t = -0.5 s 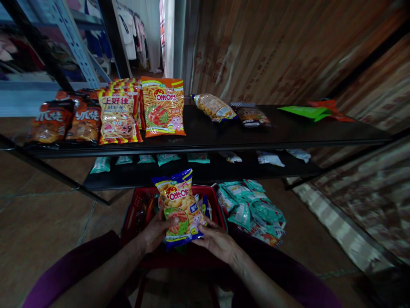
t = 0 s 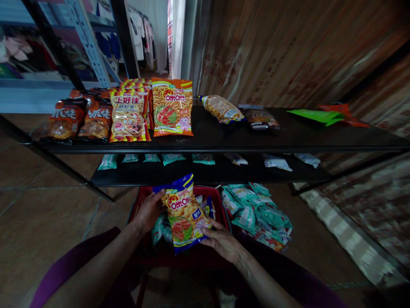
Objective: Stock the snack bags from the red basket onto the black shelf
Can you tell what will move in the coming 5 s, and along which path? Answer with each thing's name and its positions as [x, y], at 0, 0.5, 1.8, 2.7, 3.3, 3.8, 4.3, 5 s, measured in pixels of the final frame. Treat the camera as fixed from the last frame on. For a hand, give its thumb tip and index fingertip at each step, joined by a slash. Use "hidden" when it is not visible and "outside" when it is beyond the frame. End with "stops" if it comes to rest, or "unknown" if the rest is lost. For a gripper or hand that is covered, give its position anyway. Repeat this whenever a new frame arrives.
blue-edged yellow Mimi snack bag: [183, 213] [183, 214] [190, 205] [227, 138] [227, 125] [223, 126] [220, 128] [234, 115]
blue-edged yellow Mimi snack bag: [222, 109] [222, 109] [222, 109] [222, 109] [222, 109] [222, 109] [218, 105] [247, 91]
left hand: [164, 190]/[167, 191] [164, 191]/[167, 191] [196, 217]/[183, 192] [227, 148]/[216, 139] [228, 134]/[219, 133] [223, 135]/[211, 131] [218, 134]/[210, 131] [230, 125]/[223, 123]
right hand: [203, 229]/[199, 216] [203, 228]/[201, 215] [220, 223]/[211, 214] [249, 156]/[244, 156] [247, 137]/[240, 141] [240, 141]/[236, 144] [229, 125]/[230, 105] [264, 97]/[265, 89]

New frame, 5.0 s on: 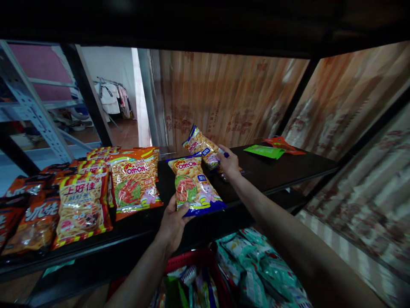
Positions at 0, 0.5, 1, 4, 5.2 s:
blue-edged yellow Mimi snack bag: [193, 185] [191, 180] [187, 176] [174, 159] [173, 153]
blue-edged yellow Mimi snack bag: [204, 146] [214, 162] stops
left hand: [191, 201]/[187, 191] [189, 195]/[184, 185] [187, 194]/[178, 181] [179, 175]/[169, 164] [178, 177]/[169, 168]
right hand: [218, 154]/[217, 146] [222, 167]/[216, 160] [205, 182]/[203, 175] [181, 159]/[179, 162] unknown

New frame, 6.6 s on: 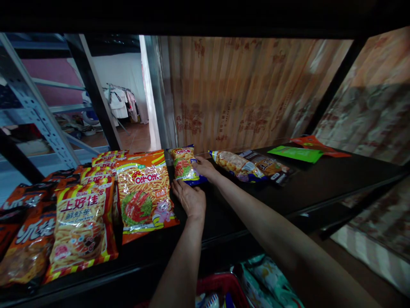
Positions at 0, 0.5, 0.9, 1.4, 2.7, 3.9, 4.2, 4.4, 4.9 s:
blue-edged yellow Mimi snack bag: [237, 166] [237, 166] [237, 166] [237, 166] [258, 195] outside outside outside outside
left hand: [191, 189]/[179, 180] [191, 189]/[177, 178] [193, 189]/[178, 179] [192, 189]/[179, 178] [237, 242]/[227, 229] outside outside outside outside
right hand: [192, 162]/[192, 159] [188, 163]/[188, 159] [187, 167]/[190, 161] [190, 169]/[191, 161] [299, 226]/[294, 212] outside outside outside outside

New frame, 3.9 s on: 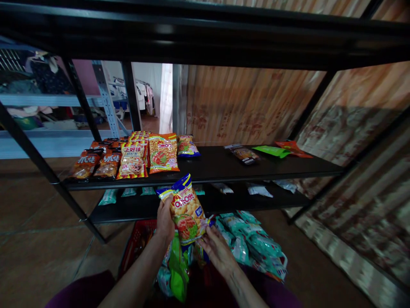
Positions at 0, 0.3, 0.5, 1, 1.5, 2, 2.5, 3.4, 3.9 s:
blue-edged yellow Mimi snack bag: [184, 210] [189, 218] [191, 220] [193, 225] [191, 223] [191, 220] [192, 233] [196, 230] [194, 230]
left hand: [174, 197]/[173, 197] [175, 197]/[175, 198] [178, 198]/[176, 197] [179, 204]/[178, 204] [170, 199]/[169, 199] [173, 191]/[173, 192] [183, 202]/[181, 203] [190, 231]/[191, 220] [184, 232]/[185, 222]
right hand: [207, 230]/[208, 229] [208, 235]/[209, 233] [210, 235]/[213, 237] [214, 235]/[213, 232] [212, 237]/[212, 235] [221, 244]/[215, 241] [213, 241]/[202, 218] [204, 230]/[202, 222] [204, 226]/[199, 222]

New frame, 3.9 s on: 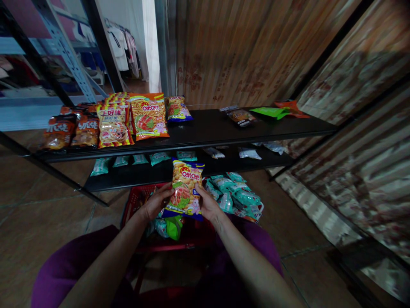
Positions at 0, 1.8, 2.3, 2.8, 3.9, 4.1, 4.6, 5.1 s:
blue-edged yellow Mimi snack bag: [185, 189] [173, 184] [175, 185] [176, 185] [174, 185] [173, 185] [168, 186] [168, 187]
left hand: [174, 191]/[176, 183] [169, 179]/[174, 181] unknown
right hand: [194, 185]/[190, 183] [184, 203]/[189, 205] [184, 203]/[186, 202] [184, 203]/[186, 201] [182, 205]/[183, 203] [183, 204]/[185, 204] [190, 195]/[191, 199] [188, 198]/[192, 201]

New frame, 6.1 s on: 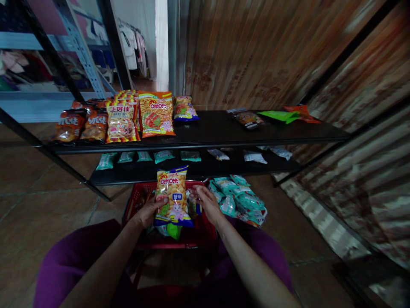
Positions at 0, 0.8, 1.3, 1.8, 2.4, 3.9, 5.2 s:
left hand: [169, 200]/[172, 193] [170, 208]/[172, 197] [169, 199]/[172, 192] [172, 194]/[172, 188] [174, 195]/[175, 190] [168, 189]/[173, 187] [168, 190]/[171, 186]
right hand: [198, 188]/[194, 189] [195, 185]/[194, 180] [186, 196]/[184, 189] [185, 201]/[184, 193] [185, 200]/[183, 193] [186, 200]/[182, 194] [185, 202]/[181, 197]

